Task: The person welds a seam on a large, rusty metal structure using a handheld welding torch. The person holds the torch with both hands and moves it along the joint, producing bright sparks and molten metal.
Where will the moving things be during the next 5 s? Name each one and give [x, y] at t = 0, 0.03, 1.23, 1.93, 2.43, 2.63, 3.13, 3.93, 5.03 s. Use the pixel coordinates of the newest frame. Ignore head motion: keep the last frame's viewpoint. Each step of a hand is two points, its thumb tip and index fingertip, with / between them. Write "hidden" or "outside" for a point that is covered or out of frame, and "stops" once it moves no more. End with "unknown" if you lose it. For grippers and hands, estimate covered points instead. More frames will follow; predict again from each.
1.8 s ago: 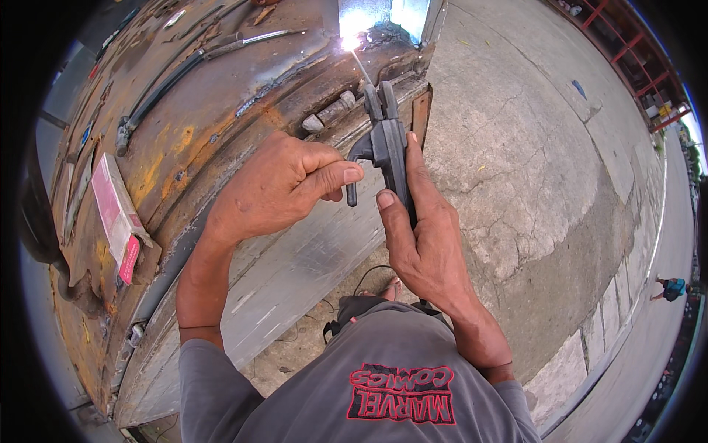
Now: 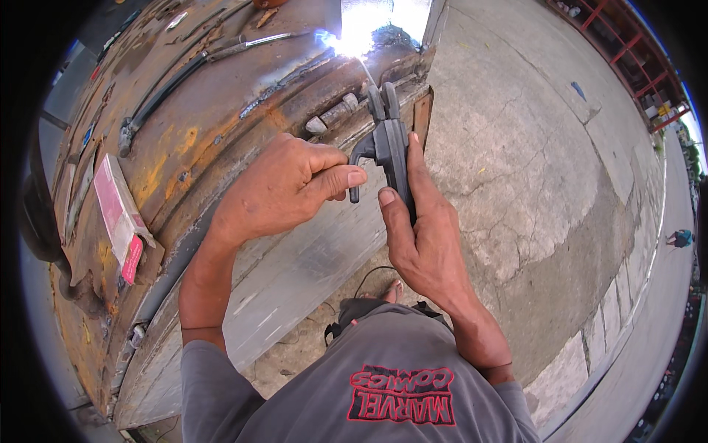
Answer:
right hand: [388, 198]/[414, 141] [387, 197]/[414, 141] [387, 194]/[416, 134] [386, 192]/[413, 138] [385, 190]/[410, 135] [384, 190]/[409, 135] [388, 193]/[416, 133] [383, 192]/[408, 134] [379, 188]/[406, 128]

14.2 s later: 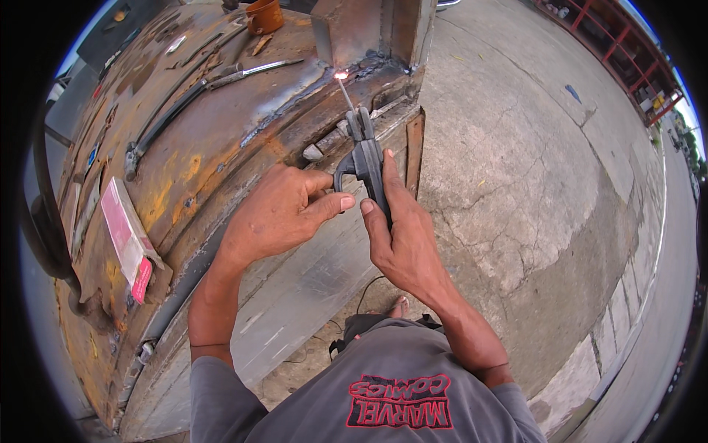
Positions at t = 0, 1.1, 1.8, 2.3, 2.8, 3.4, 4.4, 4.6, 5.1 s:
left hand: [350, 199]/[309, 211] [349, 200]/[317, 211] [353, 204]/[322, 208] [355, 205]/[335, 199] [356, 201]/[324, 207] [355, 201]/[320, 207] stops

